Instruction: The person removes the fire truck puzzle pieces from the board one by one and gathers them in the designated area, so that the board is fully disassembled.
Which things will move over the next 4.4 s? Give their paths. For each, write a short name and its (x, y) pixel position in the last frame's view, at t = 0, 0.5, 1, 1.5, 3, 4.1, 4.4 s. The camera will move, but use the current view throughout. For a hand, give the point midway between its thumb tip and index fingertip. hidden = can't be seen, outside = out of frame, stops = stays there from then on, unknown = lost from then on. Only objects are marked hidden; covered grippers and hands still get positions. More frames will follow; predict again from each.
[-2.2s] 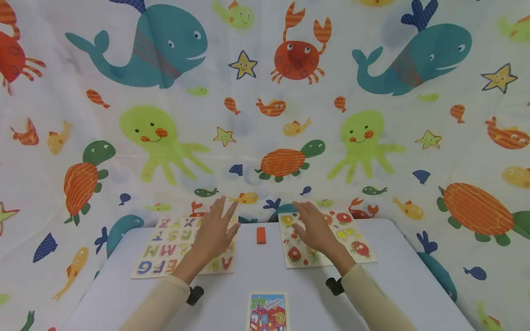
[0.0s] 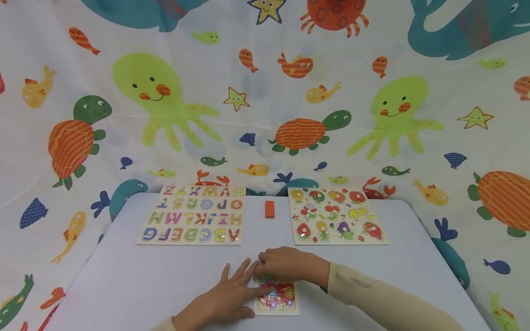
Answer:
puzzle corner piece with blue sky and green tree: (263, 278) (264, 278) (264, 272) (282, 261) hidden (310, 265) (310, 265)
puzzle edge piece with sky, greenery and ladder tip: (276, 277) (276, 277) (276, 277) (276, 277) (274, 274) (273, 273) (288, 263)
right hand: (257, 283) (252, 283) (255, 275) (275, 259) (269, 276) (266, 273) (286, 264)

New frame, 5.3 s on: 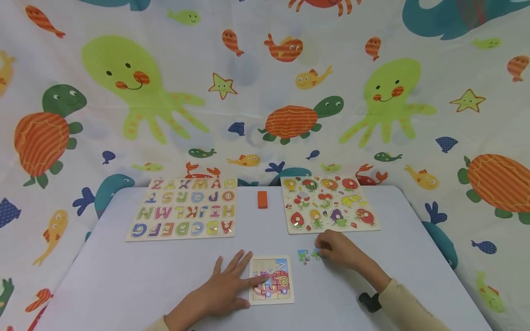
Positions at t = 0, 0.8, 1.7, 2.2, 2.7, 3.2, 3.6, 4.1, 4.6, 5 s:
puzzle corner piece with blue sky and white ladder: (282, 266) (281, 266) (290, 260) (337, 253) stops
right hand: (314, 253) (274, 269) (283, 260) (332, 251) (328, 255) (327, 253) (287, 254) (253, 287) (253, 282) (251, 281)

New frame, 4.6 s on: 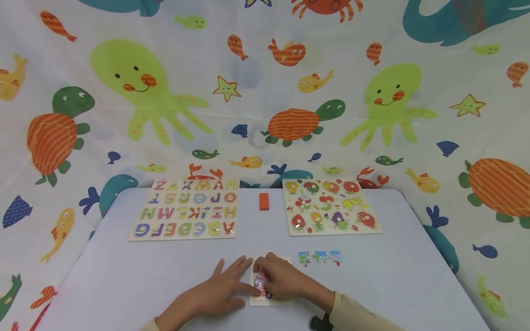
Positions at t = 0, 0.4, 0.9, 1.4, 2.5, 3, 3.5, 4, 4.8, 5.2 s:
puzzle edge piece with fire truck windshield: (260, 279) (259, 279) (278, 273) (307, 274) hidden hidden hidden hidden hidden (308, 274)
puzzle center piece with red cab and blue window: (272, 281) (272, 281) (272, 281) (272, 281) (272, 281) (272, 281) (270, 281) (270, 280) (284, 270) (325, 275)
right hand: (254, 282) (253, 281) (276, 271) (304, 276) (266, 281) (263, 283) (263, 282) (264, 283) (279, 271) (317, 276)

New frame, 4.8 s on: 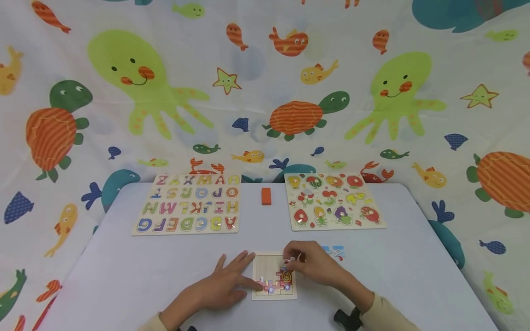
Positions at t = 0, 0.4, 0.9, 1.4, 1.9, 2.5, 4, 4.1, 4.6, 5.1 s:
puzzle center piece with red cab and blue window: (286, 266) (328, 271) (325, 270) (325, 270) hidden hidden (327, 269) stops
puzzle edge piece with yellow hose reel: (286, 277) (286, 277) (286, 277) (286, 277) (286, 277) (286, 277) (343, 268) stops
right hand: (281, 267) (319, 272) (317, 269) (319, 270) (309, 264) (276, 279) (339, 271) (337, 271) (336, 268) (334, 266)

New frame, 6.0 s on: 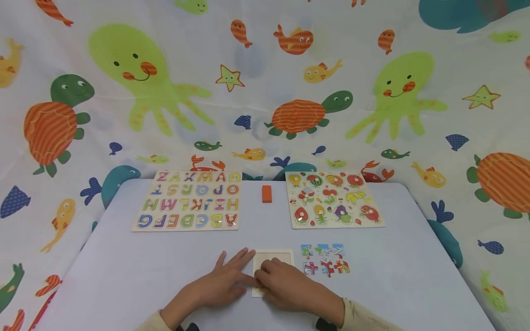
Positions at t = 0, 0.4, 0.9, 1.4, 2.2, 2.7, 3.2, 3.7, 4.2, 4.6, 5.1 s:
puzzle corner piece with red truck bumper: hidden hidden (261, 281) (272, 279) (311, 282) (311, 284) hidden hidden hidden hidden (313, 284)
puzzle edge piece with truck front wheel: (273, 285) (273, 285) (273, 285) (273, 285) (273, 285) (273, 285) (273, 285) (273, 285) (274, 284) (289, 281) (332, 287)
left hand: (247, 292) (246, 290) (249, 279) (250, 280) unknown
right hand: (256, 292) (255, 288) (254, 282) (265, 280) (304, 284) (304, 285) (290, 286) (266, 286) (266, 287) (287, 285) (328, 290)

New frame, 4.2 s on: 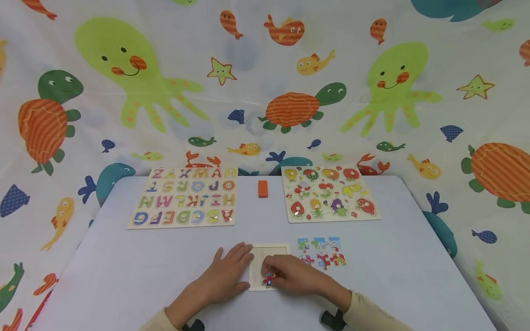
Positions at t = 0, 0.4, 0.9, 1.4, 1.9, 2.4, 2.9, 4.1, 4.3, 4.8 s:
puzzle edge piece with truck front wheel: (270, 279) (284, 276) (327, 281) stops
puzzle corner piece with truck rear wheel: (283, 277) (283, 277) (283, 277) (283, 277) (283, 277) (283, 277) (283, 277) (333, 259) (346, 270) (344, 276)
right hand: (262, 282) (283, 280) (323, 283) (317, 281) (317, 280) (314, 260) (281, 272) (324, 263) (337, 272) (338, 273)

